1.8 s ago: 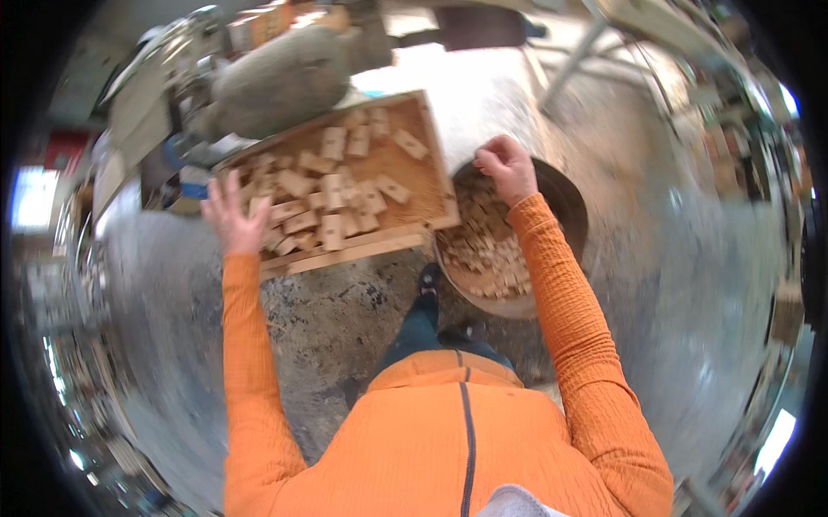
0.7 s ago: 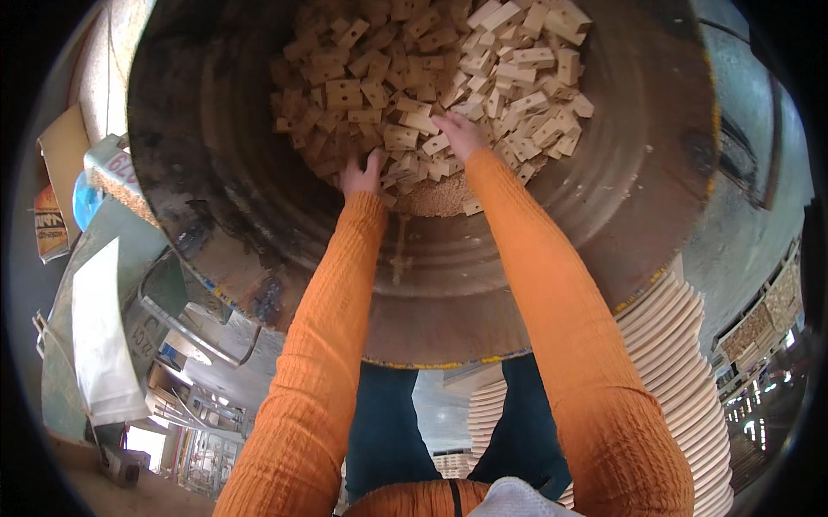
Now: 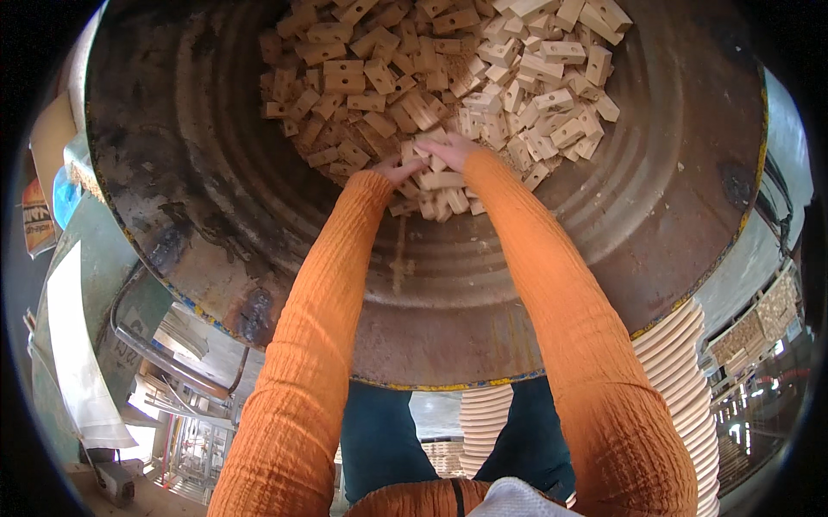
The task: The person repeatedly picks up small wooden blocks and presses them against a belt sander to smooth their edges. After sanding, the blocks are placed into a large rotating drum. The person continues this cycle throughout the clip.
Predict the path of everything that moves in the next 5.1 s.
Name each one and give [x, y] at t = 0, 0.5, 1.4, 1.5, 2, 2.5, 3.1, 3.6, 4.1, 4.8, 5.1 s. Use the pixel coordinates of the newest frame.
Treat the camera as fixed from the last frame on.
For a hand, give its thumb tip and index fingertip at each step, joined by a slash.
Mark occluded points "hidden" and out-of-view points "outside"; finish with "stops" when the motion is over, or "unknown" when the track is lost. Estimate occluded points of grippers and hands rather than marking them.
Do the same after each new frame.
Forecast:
handful of wooden blocks: [433, 181] [432, 179] [418, 193] [439, 193] [559, 259] hidden hidden hidden hidden hidden hidden
left hand: [425, 159]/[404, 157] [410, 149]/[416, 165] [404, 163]/[413, 170] [422, 160]/[435, 169] [512, 211]/[529, 220] unknown
right hand: [412, 145]/[441, 135] [429, 147]/[434, 154] [422, 162]/[419, 174] [438, 160]/[435, 166] [616, 256]/[567, 219] unknown

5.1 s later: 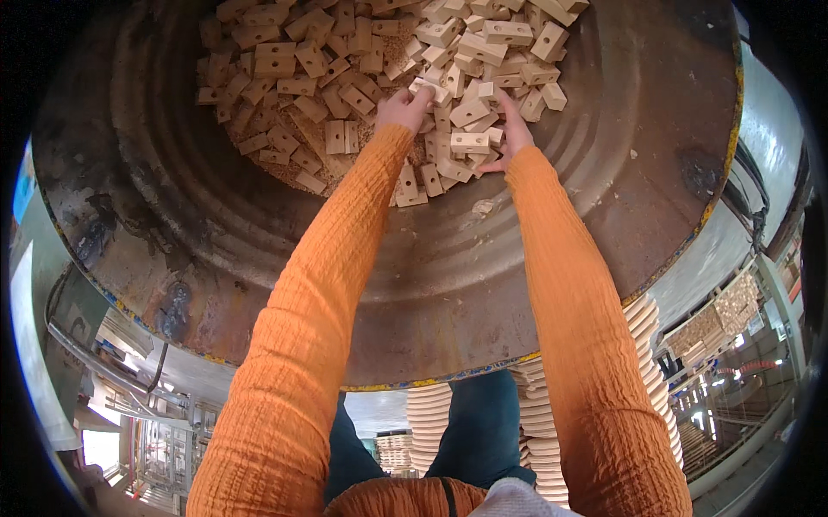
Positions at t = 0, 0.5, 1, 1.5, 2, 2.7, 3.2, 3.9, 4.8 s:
handful of wooden blocks: [463, 132] [427, 155] [425, 172] [419, 180] [408, 189] hidden hidden hidden hidden
left hand: [431, 90]/[418, 95] [418, 122]/[396, 122] [390, 130]/[403, 149] [381, 142]/[403, 159] [366, 143]/[404, 152] unknown
right hand: [501, 91]/[493, 108] [425, 119]/[443, 119] [425, 139]/[443, 146] [426, 141]/[420, 161] [429, 148]/[410, 161] unknown

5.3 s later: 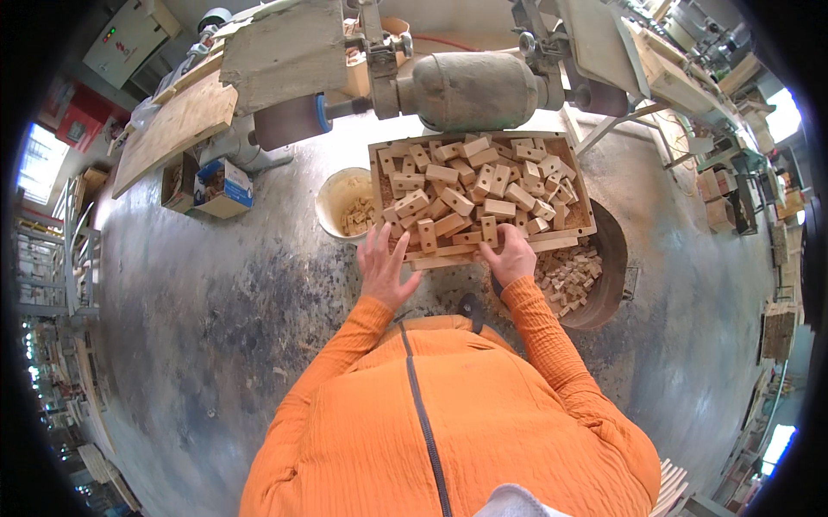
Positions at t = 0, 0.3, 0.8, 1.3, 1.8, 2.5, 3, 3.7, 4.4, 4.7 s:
small drilled wooden block: [489, 233] [487, 227] [327, 245] [286, 218] [313, 188] [313, 166] [314, 178] [310, 164] [313, 181] [310, 166]
left hand: [418, 275]/[407, 235] [338, 310]/[328, 283] [294, 265]/[297, 246] [268, 215]/[276, 208] [291, 178]/[299, 180] [294, 164]/[301, 165] [294, 172]/[301, 172] [292, 162]/[300, 163] [294, 175]/[303, 175] [291, 166]/[299, 165]
right hand: [485, 243]/[501, 229] [484, 240]/[480, 238] [317, 249]/[310, 245] [274, 223]/[276, 226] [300, 178]/[303, 181] [301, 160]/[301, 169] [300, 177]/[312, 182] [301, 155]/[303, 164] [296, 173]/[302, 182] [298, 159]/[301, 169]

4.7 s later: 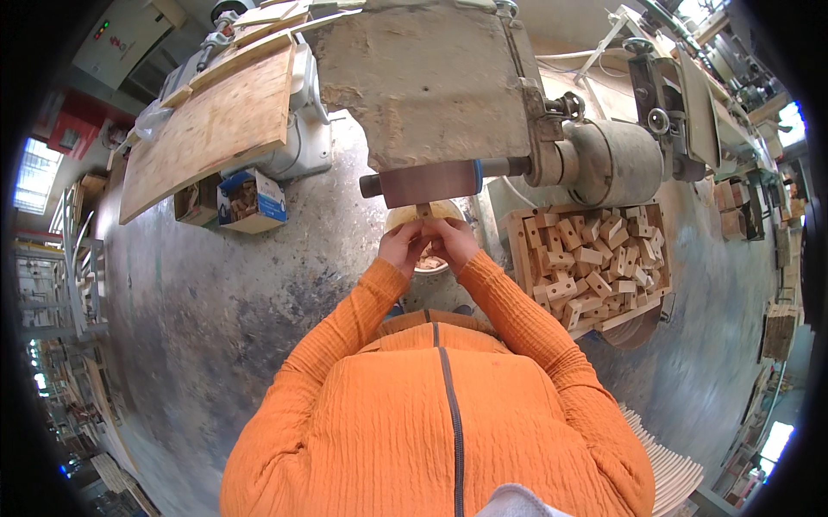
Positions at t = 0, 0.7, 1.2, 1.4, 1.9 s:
small drilled wooden block: [424, 215] [444, 258] [421, 217] [420, 213] [426, 231]
left hand: [416, 223]/[423, 221] [437, 265]/[433, 261] [414, 227]/[420, 226] [414, 219]/[420, 218] [419, 231]/[421, 230]
right hand: [430, 218]/[427, 226] [444, 248]/[444, 247] [428, 228]/[425, 235] [427, 219]/[424, 226] [429, 240]/[435, 239]

